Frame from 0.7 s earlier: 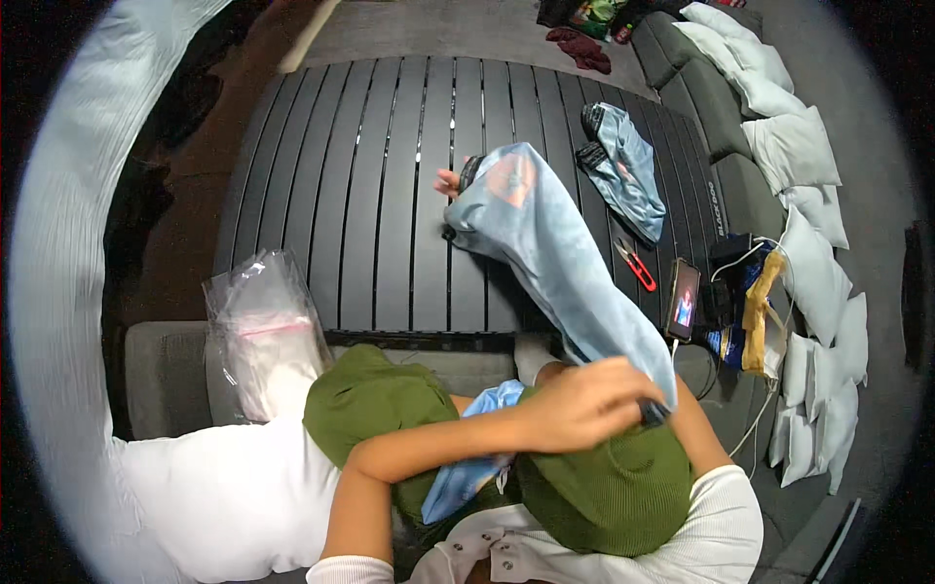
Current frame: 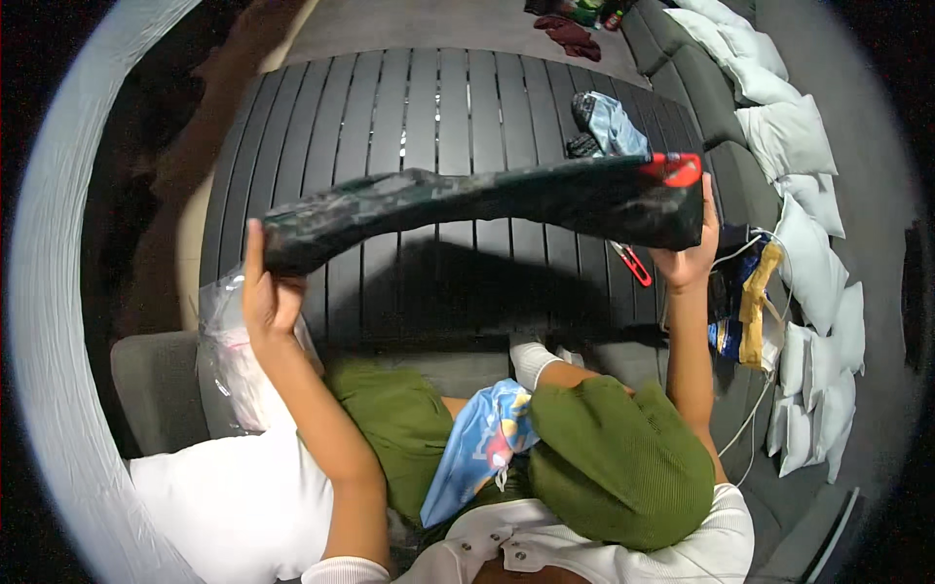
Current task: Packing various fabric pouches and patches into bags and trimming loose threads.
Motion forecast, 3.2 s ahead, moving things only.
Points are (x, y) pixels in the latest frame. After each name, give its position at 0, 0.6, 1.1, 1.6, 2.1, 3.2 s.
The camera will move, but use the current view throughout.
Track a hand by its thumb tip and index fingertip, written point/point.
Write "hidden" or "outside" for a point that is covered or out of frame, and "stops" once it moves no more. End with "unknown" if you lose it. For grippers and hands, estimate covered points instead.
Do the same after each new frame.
camouflage fabric pouch with light blue lining: (475, 199) (462, 254) (471, 252) (473, 256) (485, 253) (508, 255)
left hand: (254, 224)/(276, 220) (332, 241)/(336, 245) (303, 232)/(317, 235) (333, 253)/(334, 240) (364, 246)/(353, 243) (406, 242)/(397, 230)
right hand: (711, 178)/(679, 168) (597, 222)/(588, 214) (626, 217)/(625, 213) (645, 216)/(640, 207) (602, 263)/(626, 257) (613, 258)/(626, 256)

